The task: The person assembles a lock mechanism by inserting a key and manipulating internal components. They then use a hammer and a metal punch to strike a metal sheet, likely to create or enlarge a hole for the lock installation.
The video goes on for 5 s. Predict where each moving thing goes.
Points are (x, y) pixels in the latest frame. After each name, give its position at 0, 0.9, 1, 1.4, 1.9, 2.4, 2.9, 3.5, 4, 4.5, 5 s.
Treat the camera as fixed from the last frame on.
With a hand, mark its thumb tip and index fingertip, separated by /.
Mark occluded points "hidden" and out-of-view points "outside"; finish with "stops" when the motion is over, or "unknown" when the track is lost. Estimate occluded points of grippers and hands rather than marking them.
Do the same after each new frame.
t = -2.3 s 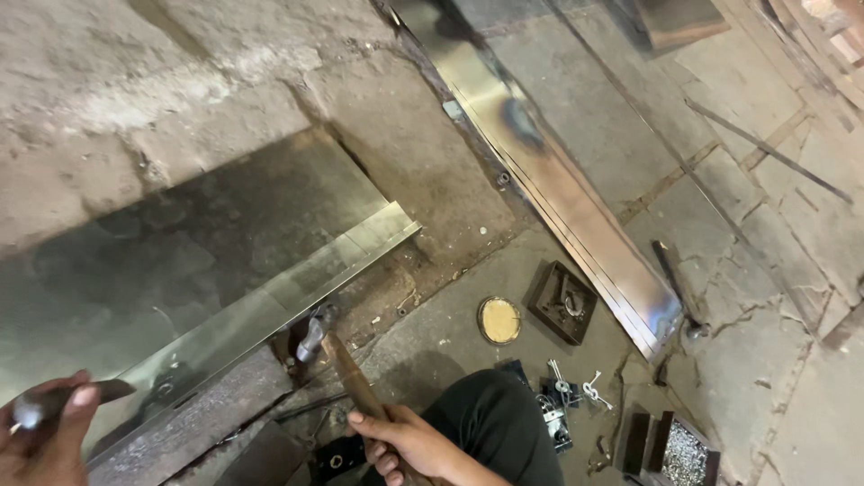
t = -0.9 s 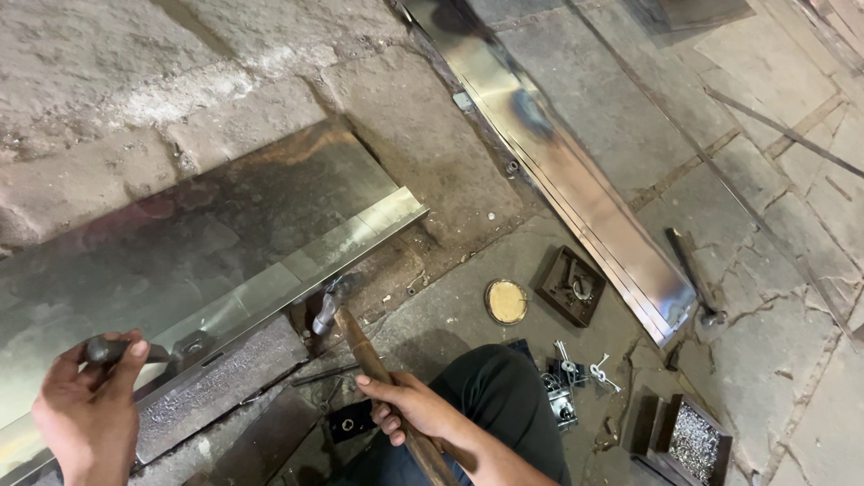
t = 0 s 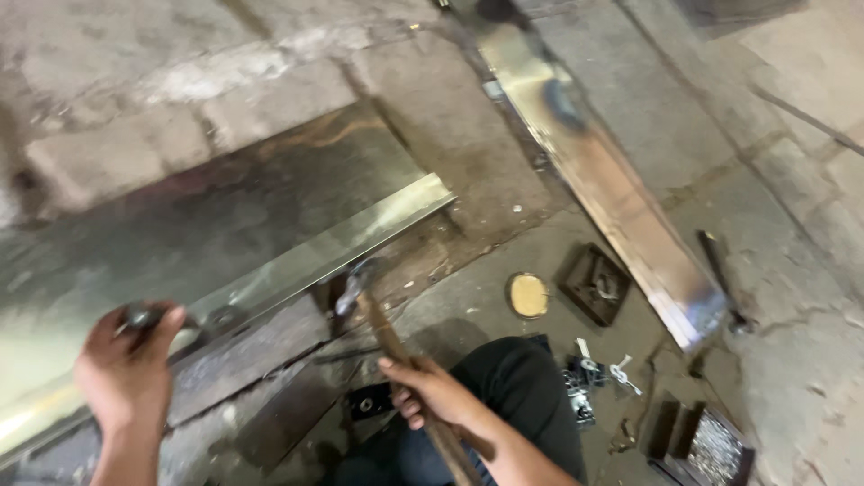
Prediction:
ball-peen hammer with wooden handle: (401, 364) (403, 358) (401, 356) (404, 359) (402, 357) (402, 350) (401, 353) (397, 353) (409, 344) (456, 331) (368, 365)
dark steel punch: (155, 319) (178, 297) (176, 295) (167, 292) (179, 297) (182, 295) (178, 296) (186, 300) (213, 321) (209, 294) (219, 299)
left hand: (181, 312)/(152, 304) (196, 287)/(170, 280) (195, 286)/(169, 278) (188, 284)/(168, 279) (198, 289)/(179, 284) (208, 296)/(187, 285) (204, 298)/(183, 287) (210, 304)/(191, 295) (235, 325)/(209, 303) (237, 301)/(199, 274) (249, 308)/(216, 280)
right hand: (387, 363)/(394, 374) (398, 354)/(387, 368) (397, 355)/(385, 368) (399, 358)/(388, 372) (399, 360)/(392, 373) (400, 360)/(389, 377) (401, 366)/(389, 380) (398, 368)/(389, 380) (378, 351)/(375, 354) (476, 364)/(439, 365) (380, 385)/(362, 408)

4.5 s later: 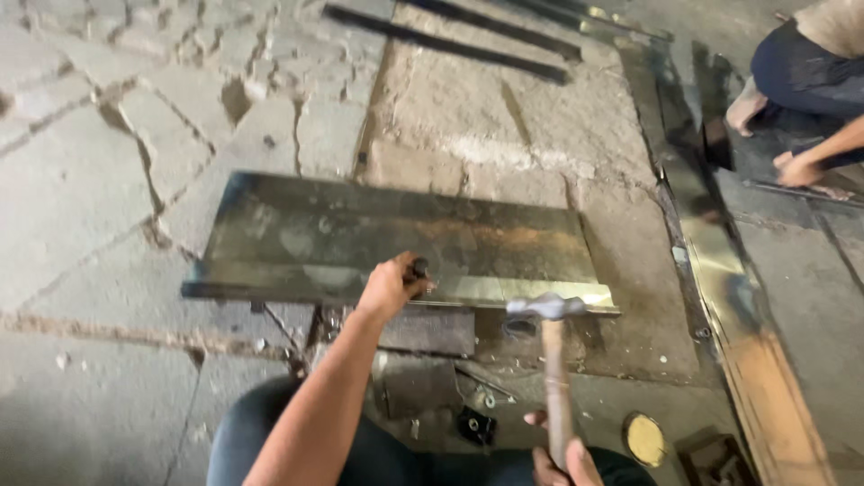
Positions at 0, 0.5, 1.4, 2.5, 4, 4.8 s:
ball-peen hammer with wooden handle: (558, 398) (504, 365) (476, 351) (526, 372) (527, 341) (505, 336)
dark steel punch: (417, 274) (421, 281) (423, 278) (422, 248) (446, 256) (441, 257)
left hand: (430, 287)/(419, 260) (433, 296)/(424, 269) (436, 294)/(426, 281) (440, 264)/(425, 247) (460, 269)/(452, 256) (452, 269)/(446, 252)
right hand: (563, 431)/(529, 418) (509, 380)/(482, 392) (476, 350)/(465, 367) (534, 360)/(510, 381) (542, 334)/(506, 344) (513, 324)/(491, 349)

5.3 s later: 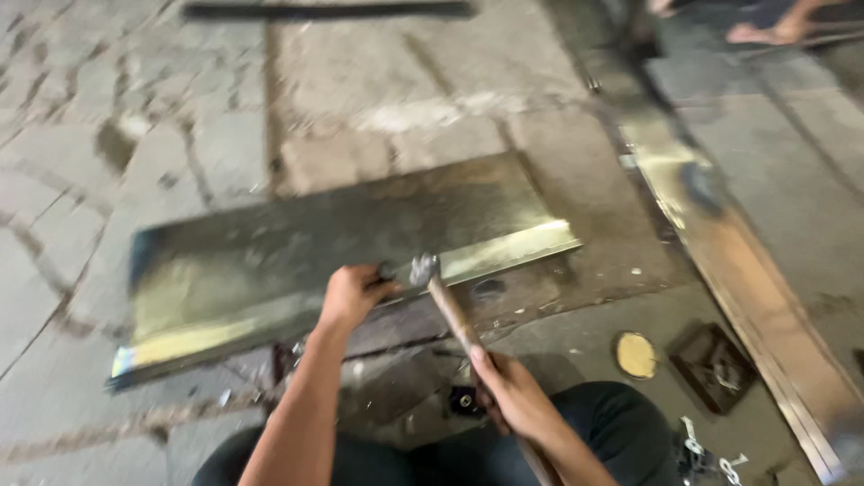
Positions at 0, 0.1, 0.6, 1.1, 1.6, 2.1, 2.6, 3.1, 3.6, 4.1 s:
ball-peen hammer with wooden handle: (475, 354) (503, 353) (676, 410) stops
wide metal sheet with folded edge: (344, 263) (344, 263) (344, 263) (344, 263) (344, 263) (344, 263) (344, 263) (344, 263) (320, 250) (311, 185)
left hand: (397, 281)/(386, 268) (392, 271)/(383, 261) (366, 415)/(358, 382) (363, 386)/(355, 363) (358, 387)/(353, 358) (394, 350)/(372, 350) (397, 336)/(378, 329) (400, 315)/(384, 283) (442, 306)/(431, 266) (407, 183)/(403, 171)
right hand: (477, 348)/(477, 380) (508, 362)/(510, 388) (604, 335)/(598, 274) (652, 310)/(587, 266) (645, 313)/(587, 271) (676, 336)/(625, 292) (659, 335)/(618, 295) (440, 361)/(444, 332) (403, 384)/(403, 359) (408, 396)/(407, 364)

